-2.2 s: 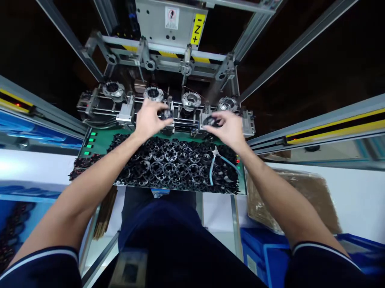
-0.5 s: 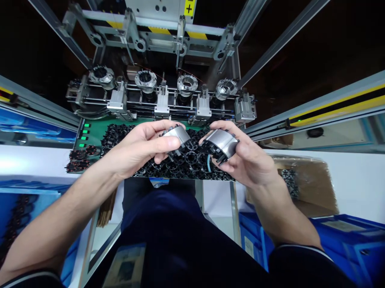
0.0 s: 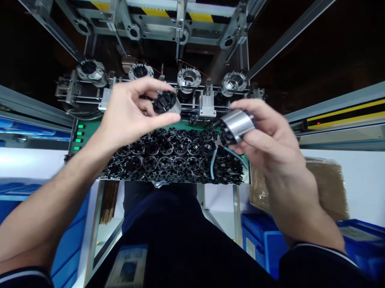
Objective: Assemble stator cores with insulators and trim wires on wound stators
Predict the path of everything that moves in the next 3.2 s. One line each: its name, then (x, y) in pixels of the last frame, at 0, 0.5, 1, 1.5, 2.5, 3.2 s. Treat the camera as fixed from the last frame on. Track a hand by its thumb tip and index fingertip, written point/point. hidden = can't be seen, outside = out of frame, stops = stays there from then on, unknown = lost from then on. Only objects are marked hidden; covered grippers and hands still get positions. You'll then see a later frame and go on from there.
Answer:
unwound steel stator with black insulators: (167, 104) (159, 97) (157, 115) (124, 194) (114, 213) (102, 211)
unwound steel stator with black insulators: (237, 126) (213, 99) (241, 73) (245, 72) (242, 76) (228, 91)
left hand: (186, 118)/(169, 93) (173, 105)/(160, 90) (170, 127)/(158, 106) (127, 199)/(118, 184) (109, 227)/(112, 208) outside/(86, 231)
right hand: (241, 132)/(231, 107) (204, 107)/(210, 91) (226, 87)/(244, 61) (234, 84)/(239, 64) (239, 89)/(236, 72) (225, 107)/(231, 82)

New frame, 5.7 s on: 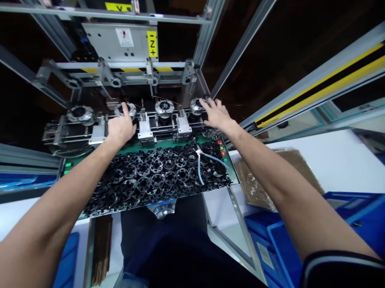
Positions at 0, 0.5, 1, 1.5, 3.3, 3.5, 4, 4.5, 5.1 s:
unwound steel stator with black insulators: (199, 103) (200, 105) (197, 115) (197, 115) (197, 115) (197, 115) (197, 115) hidden hidden
cutting pliers with light blue handles: (203, 160) (203, 160) (203, 160) (203, 160) hidden (187, 274) (171, 263) (186, 261) (182, 250)
copper-wound stator: (55, 220) (55, 220) (55, 220) (45, 225) (140, 287) (141, 284) (138, 283) (132, 274) (121, 273)
left hand: (137, 125)/(121, 103) (136, 129)/(125, 106) (54, 230)/(46, 227) (48, 221)/(46, 222) outside (162, 284)/outside (157, 282)/outside outside (120, 285)/(130, 268)
right hand: (201, 120)/(201, 97) (206, 119)/(205, 101) (224, 174)/(220, 167) (221, 183)/(221, 183) unknown

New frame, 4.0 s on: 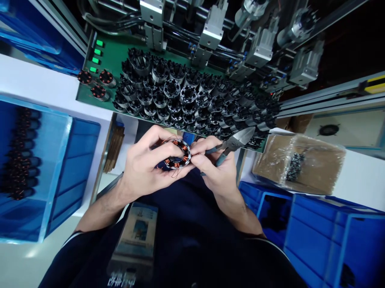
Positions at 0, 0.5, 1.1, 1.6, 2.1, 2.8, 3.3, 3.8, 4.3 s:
cutting pliers with light blue handles: (230, 145) (246, 150) (233, 147) (185, 168) (183, 161) (175, 158) (167, 166) (180, 166) (213, 153)
copper-wound stator: (176, 154) (173, 145) (163, 139) (169, 145) (164, 144) (19, 165) hidden hidden hidden
copper-wound stator: (100, 94) (100, 94) (100, 94) (100, 94) (100, 94) (100, 94) (100, 94) (82, 94) (154, 146)
left hand: (192, 162)/(180, 158) (191, 164)/(171, 158) (165, 144)/(169, 143) (179, 157)/(178, 153) (170, 150)/(166, 154) (35, 154)/(26, 159) (69, 116)/(64, 107) (99, 100)/(92, 104) (171, 153)/(157, 150)
right hand: (188, 156)/(187, 154) (212, 176)/(214, 174) (200, 162)/(200, 157) (177, 170)/(174, 169) (175, 163)/(170, 164) (167, 164)/(170, 159) (166, 170)/(160, 162) (176, 168)/(170, 164) (163, 155)/(163, 147)

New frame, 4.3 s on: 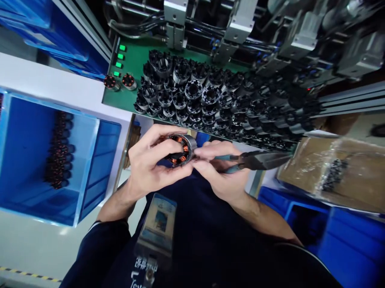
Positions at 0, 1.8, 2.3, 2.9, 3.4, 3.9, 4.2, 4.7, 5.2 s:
cutting pliers with light blue handles: (248, 162) (205, 168) (192, 152) (192, 153) (196, 155) (203, 155) (218, 159) (245, 156) (225, 149)
copper-wound stator: (180, 150) (187, 146) (163, 144) (37, 152) (48, 131) hidden hidden hidden hidden
copper-wound stator: (111, 82) (111, 82) (111, 82) (111, 82) (111, 82) (105, 86) (132, 110) (183, 158) (184, 147)
left hand: (197, 158)/(183, 155) (200, 159)/(201, 153) (169, 143)/(164, 146) (57, 139)/(46, 149) (67, 123)/(54, 129) (122, 91)/(110, 92) (144, 122)/(130, 120) (194, 168)/(183, 166) (189, 158)/(183, 155)
right hand: (190, 160)/(190, 152) (198, 173)/(199, 175) (190, 157)/(184, 154) (190, 158)/(187, 156) (193, 160)/(191, 158) (197, 161)/(196, 157) (202, 156)/(196, 157) (194, 165)/(189, 156) (195, 164)/(203, 167)

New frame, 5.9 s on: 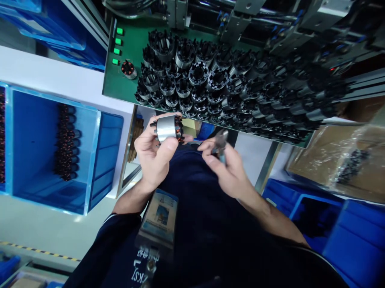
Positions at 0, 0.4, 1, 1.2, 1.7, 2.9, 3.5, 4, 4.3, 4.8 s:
cutting pliers with light blue handles: (220, 146) (214, 160) (202, 146) (200, 149) (189, 154) (243, 138) (266, 117) (235, 141) (212, 157) (208, 155)
copper-wound stator: (168, 130) (151, 135) (135, 140) (68, 129) (68, 128) hidden hidden hidden hidden hidden
copper-wound stator: (129, 70) (129, 70) (129, 70) (129, 70) (129, 70) (165, 125) (184, 127) (173, 126) (177, 131) (184, 138)
right hand: (205, 154)/(198, 152) (195, 164)/(191, 161) (202, 155)/(195, 153) (202, 157)/(198, 155) (193, 159)/(190, 158) (195, 143)/(194, 132) (217, 154)/(219, 157) (212, 154)/(203, 149) (196, 164)/(188, 159) (197, 162)/(196, 166)

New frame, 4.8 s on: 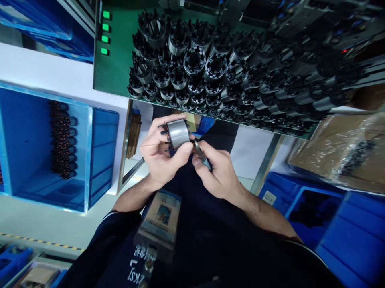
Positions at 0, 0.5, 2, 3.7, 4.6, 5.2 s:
cutting pliers with light blue handles: (200, 154) (191, 144) (181, 143) (131, 95) hidden hidden
copper-wound stator: (177, 134) (52, 125) hidden hidden hidden hidden
left hand: (193, 140)/(188, 138) (65, 125)/(66, 130) (153, 147)/(159, 142) (190, 108)/(193, 88) outside outside
right hand: (193, 159)/(191, 163) (200, 152)/(194, 150) (180, 162)/(172, 135) outside outside outside

